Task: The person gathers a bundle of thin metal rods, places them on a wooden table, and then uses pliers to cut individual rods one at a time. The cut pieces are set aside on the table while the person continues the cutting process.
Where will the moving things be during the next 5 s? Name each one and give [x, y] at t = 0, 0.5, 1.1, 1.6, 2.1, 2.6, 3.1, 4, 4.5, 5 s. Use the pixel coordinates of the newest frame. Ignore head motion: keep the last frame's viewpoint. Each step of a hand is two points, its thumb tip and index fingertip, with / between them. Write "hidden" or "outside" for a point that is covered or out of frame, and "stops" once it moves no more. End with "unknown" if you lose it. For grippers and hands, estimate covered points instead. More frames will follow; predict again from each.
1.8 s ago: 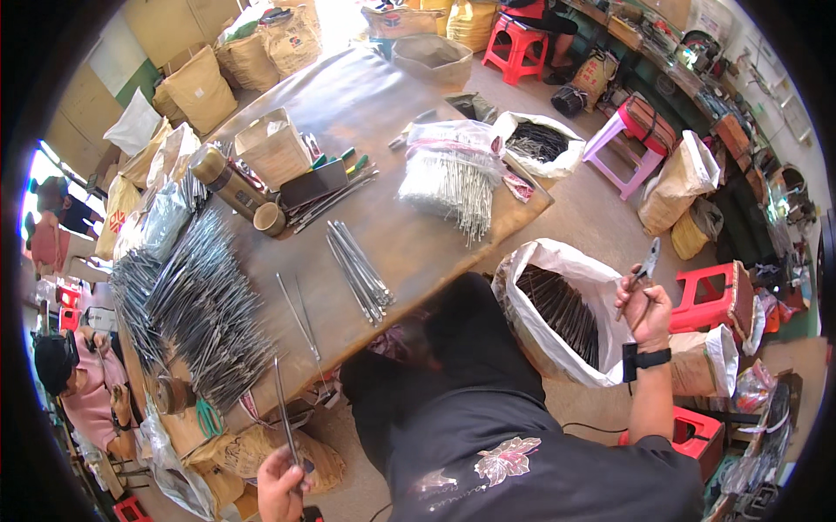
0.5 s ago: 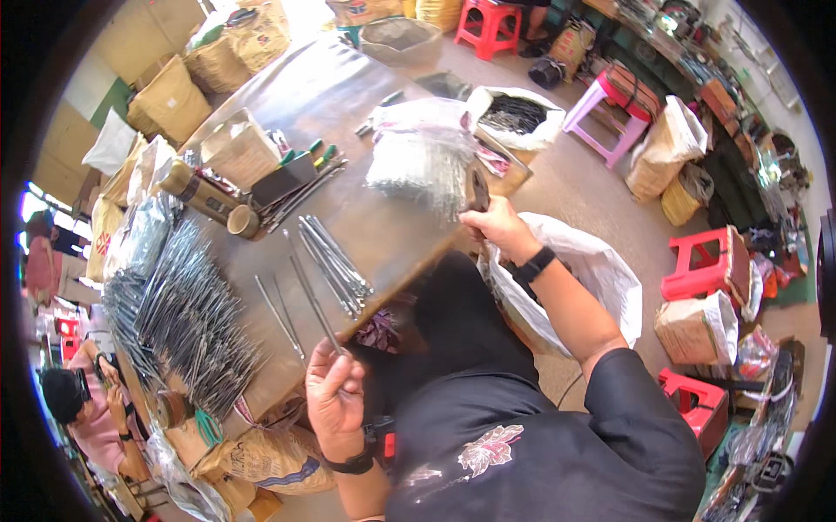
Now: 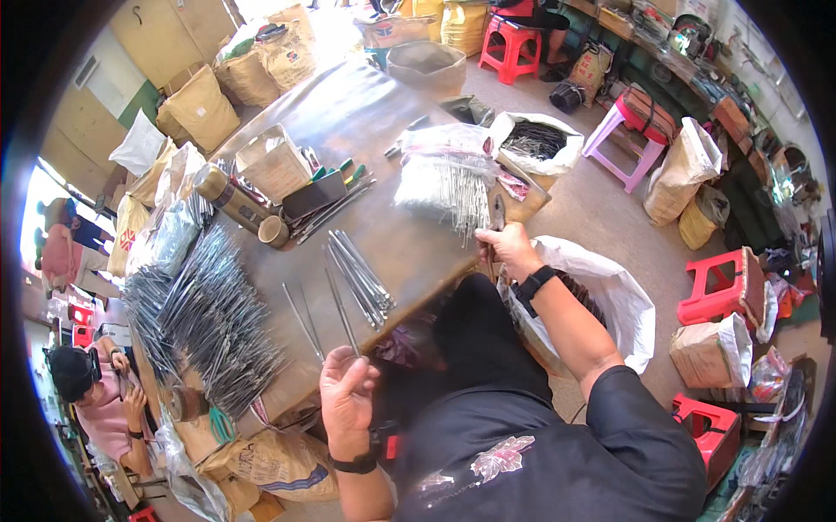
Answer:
pliers with brown handles: [496, 224] [500, 216] [467, 269] [441, 304] [422, 324] [432, 306] [416, 310] [427, 319] [420, 336] [422, 321]
long flat metal rod: [342, 313] [335, 311] [365, 332] [381, 306] [326, 340] [370, 340] [382, 368] [437, 366] [436, 358] [389, 312]
thin metal wire rod: hidden [490, 206] [447, 287] [419, 317] [401, 335] [399, 320] [391, 325] [380, 322] [382, 319] [375, 312]
left hand: [360, 362]/[345, 349] [350, 366]/[346, 348] [377, 372]/[371, 354] [399, 369]/[385, 362] [394, 372]/[382, 363] [411, 385]/[407, 363] [378, 359]/[388, 361] [381, 358]/[376, 343] [381, 355]/[379, 343] [375, 360]/[359, 342]
right hand: [477, 231]/[481, 237] [498, 198]/[493, 206] [448, 266]/[448, 262] [413, 327]/[419, 322] [392, 350]/[395, 338] [406, 326]/[404, 315] [395, 332]/[394, 325] [441, 360]/[411, 338] [443, 342]/[419, 325] [438, 335]/[429, 321]

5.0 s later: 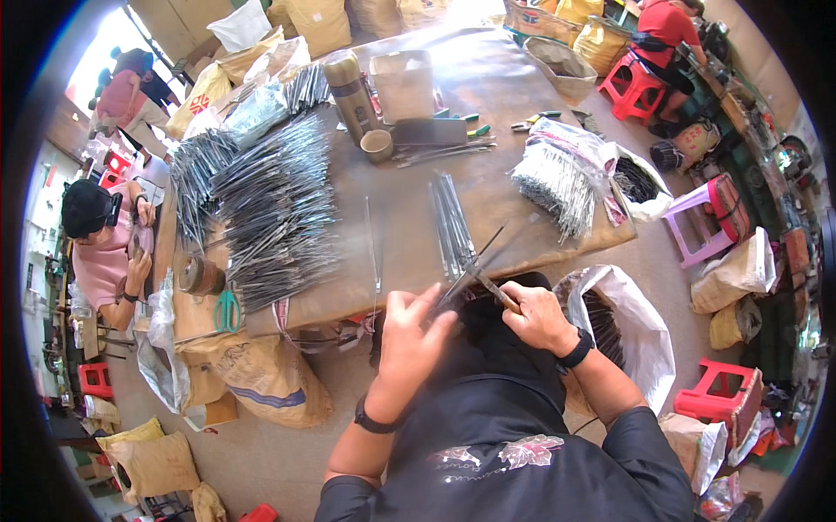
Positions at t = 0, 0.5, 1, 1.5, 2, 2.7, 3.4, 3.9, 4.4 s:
pliers with brown handles: [496, 291] [522, 256] [533, 268] [598, 255] [585, 239] [575, 256] [535, 274] [510, 280] [513, 271]
long flat metal rod: [481, 268] [372, 240] [370, 240] hidden hidden hidden hidden hidden hidden
thin metal wire rod: [475, 261] [359, 237] [362, 234] [362, 234] [362, 234] [362, 234] hidden hidden hidden
long flat metal rod: hidden hidden hidden [424, 227] [424, 238] [432, 234] [486, 250] [396, 260] [443, 270]
thin metal wire rod: hidden hidden hidden hidden hidden [566, 239] [518, 279] [506, 270] [486, 276]
left hand: [445, 308]/[437, 284] [377, 278]/[367, 277] [439, 262]/[428, 258] [423, 256]/[422, 251] [418, 273]/[417, 263] [433, 298]/[433, 280] [469, 324]/[459, 311] [459, 323]/[450, 311] [467, 343]/[467, 319]
right hand: [506, 311]/[501, 294] [521, 295]/[507, 272] [535, 307]/[518, 291] [595, 266]/[588, 250] [571, 234]/[568, 237] [568, 240]/[564, 241] [501, 291]/[506, 283] [477, 298]/[480, 279] [489, 287]/[485, 280]

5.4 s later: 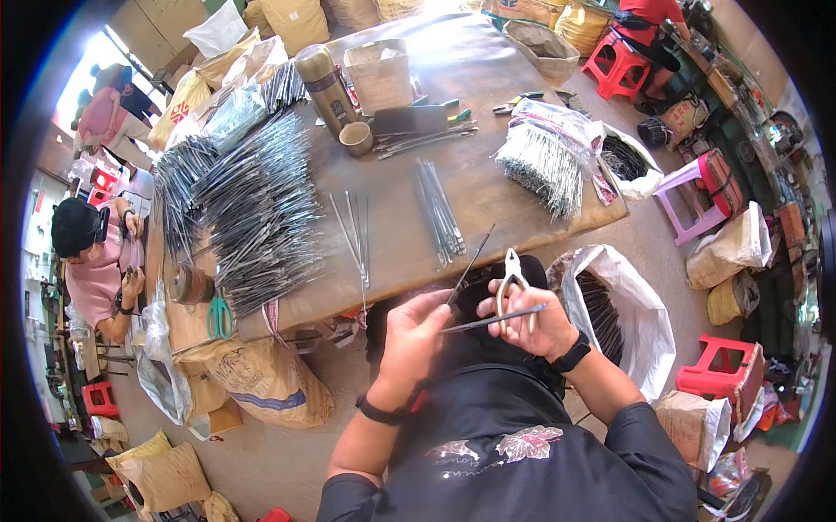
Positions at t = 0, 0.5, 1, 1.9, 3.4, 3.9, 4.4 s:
pliers with brown handles: [513, 279] [486, 301] [486, 297] [510, 261] [597, 216] [585, 210] [554, 254]
long flat metal rod: [494, 318] [508, 332] [508, 322] [356, 235] hidden hidden hidden
thin metal wire rod: [470, 265] [472, 264] [474, 260] [342, 234] hidden hidden hidden
long flat metal rod: hidden hidden hidden hidden [401, 251] [421, 238] [457, 259]
thin metal wire rod: hidden hidden hidden hidden [580, 199] [579, 199] [523, 269]
left hand: [449, 308]/[453, 293] [445, 305]/[451, 290] [447, 301]/[452, 288] [364, 275]/[352, 271] [393, 295]/[394, 277] [418, 312]/[416, 287] [463, 322]/[459, 305]
right hand: [518, 294]/[490, 286] [505, 321]/[486, 290] [503, 319]/[494, 300] [515, 297]/[496, 276] [582, 213]/[580, 221] [583, 189]/[578, 193] [528, 267]/[531, 260]

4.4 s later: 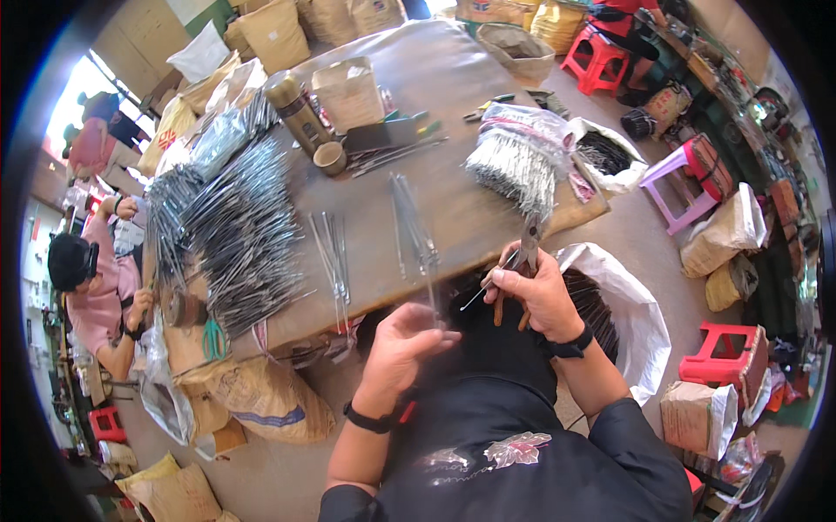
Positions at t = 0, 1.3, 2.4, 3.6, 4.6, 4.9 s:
pliers with brown handles: [524, 258] [488, 270] [481, 285] [462, 270] [557, 246] [536, 231]
long flat metal rod: [428, 271] [414, 287] [477, 320] [333, 253] hidden hidden
thin metal wire rod: [494, 277] [459, 283] [446, 268] [321, 250] hidden hidden
long flat metal rod: hidden hidden hidden hidden [371, 229] [389, 235]
left hand: [438, 333]/[433, 316] [445, 349]/[445, 327] [424, 307]/[425, 294] [334, 284]/[331, 286] [377, 268]/[376, 262] [391, 278]/[392, 269]
right hand: [498, 274]/[502, 266] [462, 288]/[464, 280] [484, 338]/[459, 308] [476, 302]/[458, 284] [549, 252]/[544, 241] [525, 217]/[522, 223]

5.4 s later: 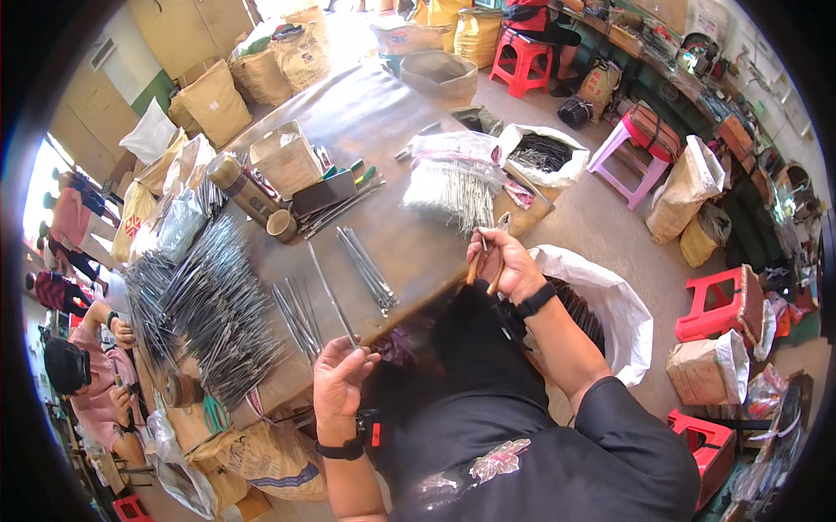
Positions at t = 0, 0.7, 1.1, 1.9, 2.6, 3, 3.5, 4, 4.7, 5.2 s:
pliers with brown handles: [492, 248] [447, 297] [429, 321] [432, 302] [440, 311] [426, 337] [429, 329] [424, 303] [440, 295] [518, 243]
long flat metal rod: [332, 295] [377, 335] [338, 329] [376, 325] [424, 352] [435, 352] [403, 329] [290, 319] hidden hidden
thin metal wire rod: [479, 232] [432, 303] [429, 307] [409, 317] [400, 312] [402, 311] [397, 312] [286, 318] hidden hidden
left hand: [359, 353]/[352, 339] [403, 370]/[390, 358] [401, 361]/[389, 352] [405, 365]/[410, 355] [394, 352]/[393, 337] [392, 350]/[391, 335] [386, 356]/[374, 339] [301, 349]/[301, 354] [381, 284]/[366, 287] [338, 320]/[341, 312]
right hand: [481, 230]/[475, 232] [417, 317]/[424, 309] [405, 341]/[407, 330] [412, 320]/[409, 311] [446, 325]/[423, 328] [451, 351]/[427, 331] [447, 341]/[438, 330] [439, 330]/[425, 317] [453, 324]/[434, 315] [523, 247]/[510, 241]

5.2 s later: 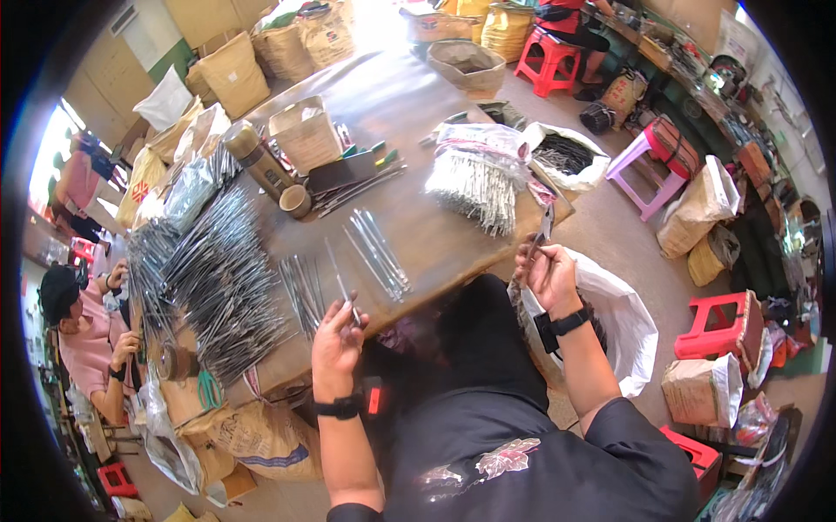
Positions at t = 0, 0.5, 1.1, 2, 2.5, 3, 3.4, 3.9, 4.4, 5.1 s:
pliers with brown handles: [537, 243] [532, 215] [539, 217] [503, 254] [468, 285] [464, 292] [441, 304] [460, 303] [456, 308] [437, 311]
long flat metal rod: [342, 283] [358, 284] [356, 298] [376, 298] [385, 311] [387, 319] [357, 323] [394, 338] [403, 332] [402, 340]
thin metal wire rod: hidden hidden hidden [476, 269] [441, 305] [443, 302] [430, 307] [422, 311] [434, 321] [428, 320]
left hand: [346, 303]/[351, 295] [363, 314]/[365, 302] [360, 332]/[362, 319] [392, 345]/[390, 330] [405, 353]/[401, 338] [408, 355]/[398, 342] [405, 358]/[396, 350] [423, 371]/[419, 354] [435, 380]/[432, 360] [412, 355]/[410, 354]
right hand: [542, 248]/[529, 239] [513, 226]/[519, 217] [521, 223]/[524, 221] [482, 258]/[486, 251] [441, 299]/[447, 290] [434, 313]/[439, 307] [417, 322]/[422, 306] [438, 307]/[441, 302] [439, 322]/[440, 314] [419, 334]/[418, 327]

